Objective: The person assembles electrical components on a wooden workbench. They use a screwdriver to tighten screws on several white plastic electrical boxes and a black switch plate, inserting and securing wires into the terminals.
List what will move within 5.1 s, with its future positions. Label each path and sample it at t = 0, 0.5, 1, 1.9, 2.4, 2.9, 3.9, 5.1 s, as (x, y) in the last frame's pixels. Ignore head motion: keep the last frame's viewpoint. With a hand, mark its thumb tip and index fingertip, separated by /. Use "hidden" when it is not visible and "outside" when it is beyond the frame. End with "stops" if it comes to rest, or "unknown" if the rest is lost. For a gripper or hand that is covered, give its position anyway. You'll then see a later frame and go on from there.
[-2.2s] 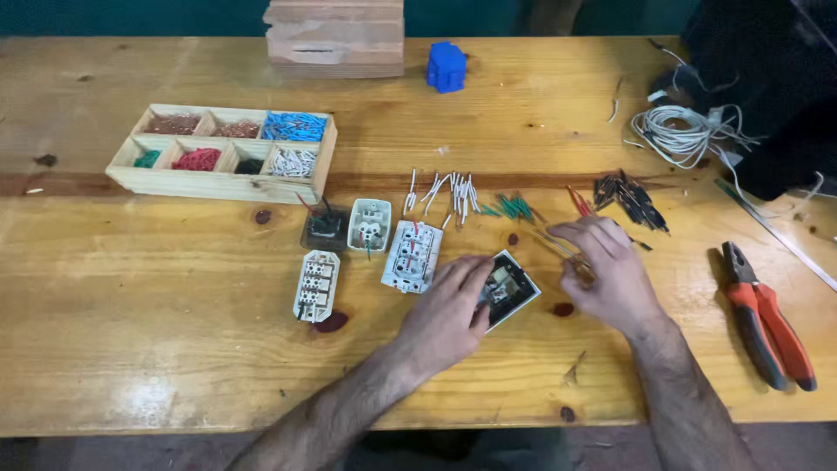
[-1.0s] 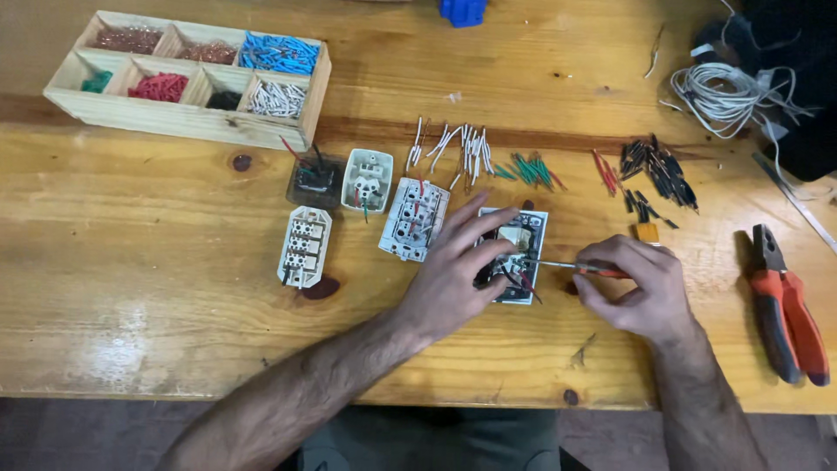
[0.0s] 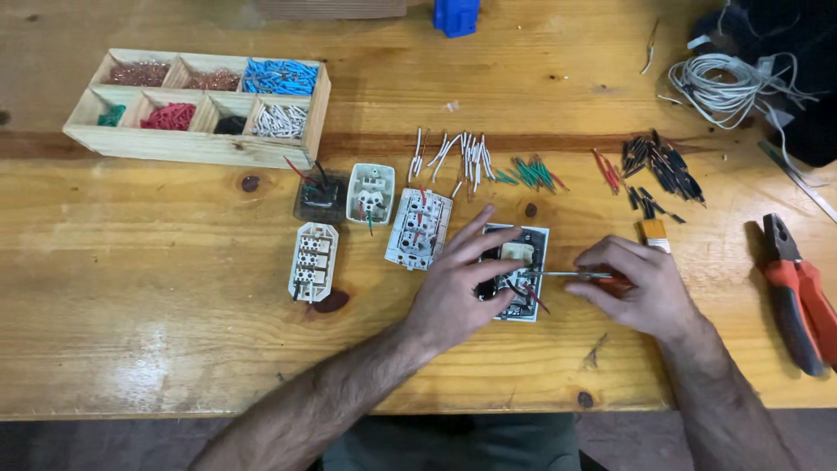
black switch plate with white rim: (513, 272) (511, 274) (512, 277) (523, 288) (523, 290) (523, 290) (521, 288) (519, 278)
orange-handled screwdriver: (583, 275) (575, 273) (589, 255) (604, 242) (583, 236) (575, 245) (600, 256) (583, 326)
short green wire: (526, 271) (526, 271) (534, 264) (546, 253) (531, 249) (524, 243) (530, 224) (530, 224)
left hand: (516, 291)/(523, 266) (515, 286)/(524, 265) (521, 286)/(518, 262) (533, 300)/(529, 269) (518, 252)/(522, 246) (505, 240)/(507, 240) (522, 296)/(522, 268) (521, 295)/(523, 276)
right hand: (566, 286)/(580, 267) (570, 272)/(574, 268) (564, 272)/(564, 253) (566, 239)/(561, 236) (542, 245)/(547, 235) (537, 253)/(542, 239) (587, 267)/(582, 256) (565, 335)/(582, 324)

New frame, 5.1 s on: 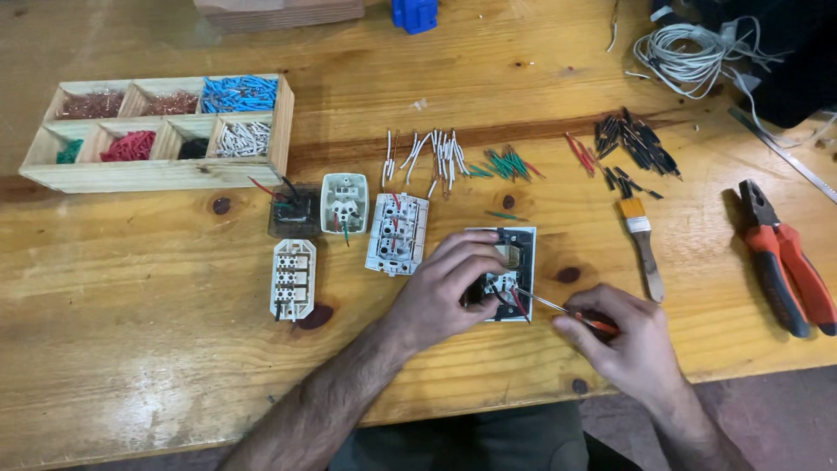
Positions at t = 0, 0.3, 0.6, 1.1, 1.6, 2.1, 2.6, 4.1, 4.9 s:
black switch plate with white rim: (500, 273) (499, 270) (500, 270) (503, 272) (498, 266) (502, 275) (507, 278) (519, 307) (522, 305)
orange-handled screwdriver: (570, 313) (574, 311) (565, 309) (564, 307) (598, 272) (579, 233) (584, 244) (557, 236) (558, 216)
short red wire: (519, 304) (519, 304) (519, 304) (519, 304) (520, 284) (521, 268) (524, 265) (506, 257) (509, 225)
left hand: (503, 290)/(503, 272) (501, 286)/(504, 267) (501, 283)/(504, 267) (506, 286)/(502, 262) (506, 274)/(500, 251) (509, 272)/(492, 254) (506, 274)/(496, 257) (491, 262)/(492, 259) (514, 325)/(521, 297)
right hand: (554, 324)/(569, 311) (554, 319)/(573, 306) (555, 318)/(566, 306) (549, 319)/(573, 309) (589, 279)/(600, 274) (531, 260)/(529, 250) (531, 256)/(532, 252) (529, 258)/(525, 248) (540, 227)/(551, 219)

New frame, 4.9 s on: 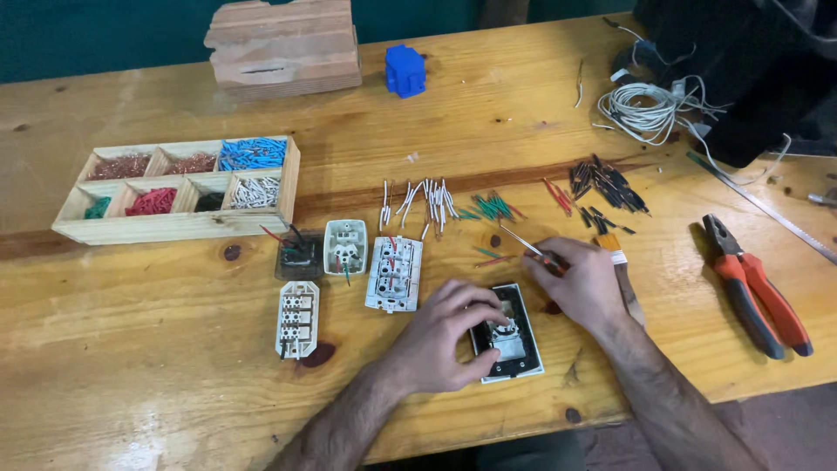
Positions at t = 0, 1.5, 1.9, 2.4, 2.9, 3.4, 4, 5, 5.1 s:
orange-handled screwdriver: (536, 251) (556, 362) (553, 362) (556, 359) (553, 357) (551, 356) (553, 355) (579, 326) (556, 324)
right hand: (520, 262)/(530, 254) (558, 365)/(558, 372) (558, 366)/(559, 373) (557, 355)/(572, 382) (557, 357)/(583, 385) (545, 366)/(568, 362) (558, 345)/(582, 377) (548, 355)/(562, 348) (534, 351)/(531, 330)

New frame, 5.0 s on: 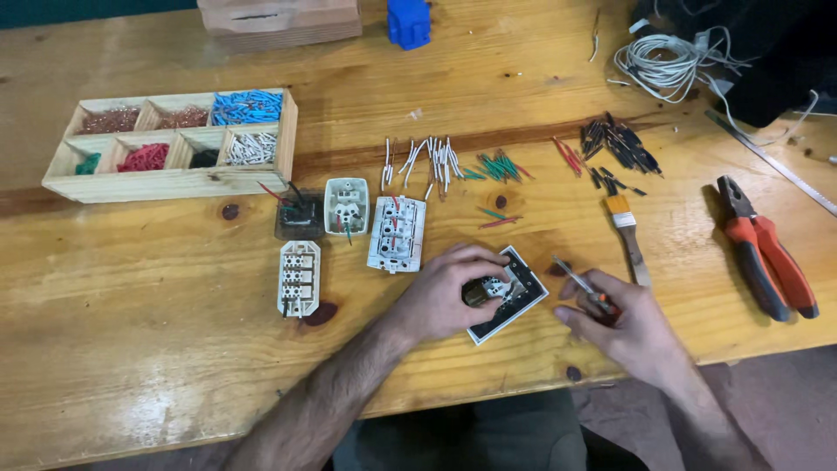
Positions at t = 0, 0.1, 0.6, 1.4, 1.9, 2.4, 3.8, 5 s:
orange-handled screwdriver: (586, 288) (564, 286) (562, 236) (556, 256) (548, 265) (544, 259) (543, 272) (551, 225)
short black wire: hidden hidden (512, 260) (509, 267) (501, 260) (498, 261) (500, 267) (494, 210)
left hand: (498, 301)/(507, 279) (501, 304)/(509, 279) (503, 304)/(510, 253) (492, 273)/(496, 271) (486, 266)/(487, 268) (484, 262)/(487, 261) (494, 266)/(489, 261) (490, 268)/(487, 266)
right hand: (553, 316)/(567, 309) (539, 312)/(536, 291) (521, 267)/(523, 257) (526, 271)/(522, 254) (519, 264)/(516, 254) (506, 268)/(505, 237) (509, 274)/(518, 272) (539, 238)/(540, 225)

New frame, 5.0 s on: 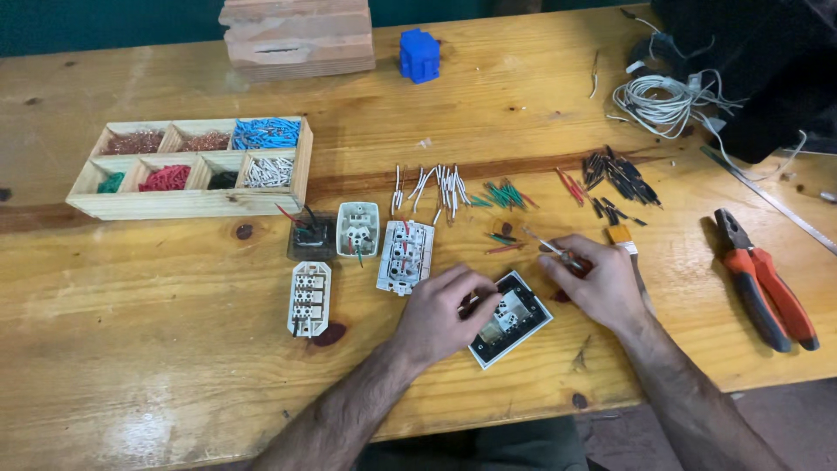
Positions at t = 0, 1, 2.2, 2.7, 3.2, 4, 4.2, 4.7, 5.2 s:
black switch plate with white rim: (504, 319) (502, 324) (229, 355) (199, 270) (180, 274) (219, 276) stops
orange-handled screwdriver: (556, 251) (540, 264) (533, 277) (533, 277) (533, 277) (533, 277) (534, 294) (573, 286) (538, 317)
cream triple socket block: (310, 298) (310, 298) (310, 298) (310, 298) (314, 299) (440, 322) (459, 317) (461, 297) (463, 302)
left hand: (497, 292)/(493, 290) (516, 334)/(508, 308) (272, 362)/(253, 341) (225, 270)/(212, 248) (214, 278)/(199, 256) (440, 342)/(441, 292) (466, 332)/(464, 290) (474, 317)/(479, 276) (479, 317)/(484, 286)
right hand: (544, 264)/(544, 251) (540, 274)/(539, 258) (276, 404)/(271, 348) (285, 343)/(287, 294) (295, 343)/(298, 269) (471, 365)/(469, 312) (549, 316)/(547, 293) (595, 312)/(597, 287) (555, 334)/(554, 317)

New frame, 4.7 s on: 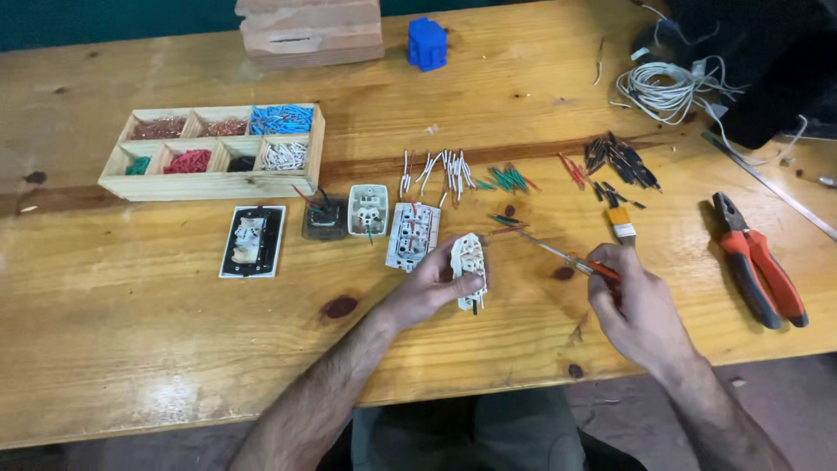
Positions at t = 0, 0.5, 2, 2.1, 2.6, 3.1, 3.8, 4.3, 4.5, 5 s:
orange-handled screwdriver: (575, 260) (541, 286) (541, 288) (543, 294) (537, 300) (537, 298) (522, 306) (520, 311) (517, 306) (516, 305)
left hand: (481, 285)/(486, 249) (486, 285)/(491, 258) (485, 284)/(486, 254) (487, 289)/(487, 256) (493, 297)/(487, 273) (490, 288)/(482, 264) (471, 249)/(473, 250) (457, 248)/(475, 252) (449, 245)/(467, 250) (449, 249)/(467, 247)
right hand: (595, 284)/(598, 261) (557, 300)/(556, 286) (535, 302)/(542, 285) (535, 305)/(544, 284) (526, 312)/(541, 300) (536, 309)/(546, 306) (521, 312)/(529, 314) (520, 302)/(535, 330) (502, 322)/(530, 311) (507, 314)/(517, 309)

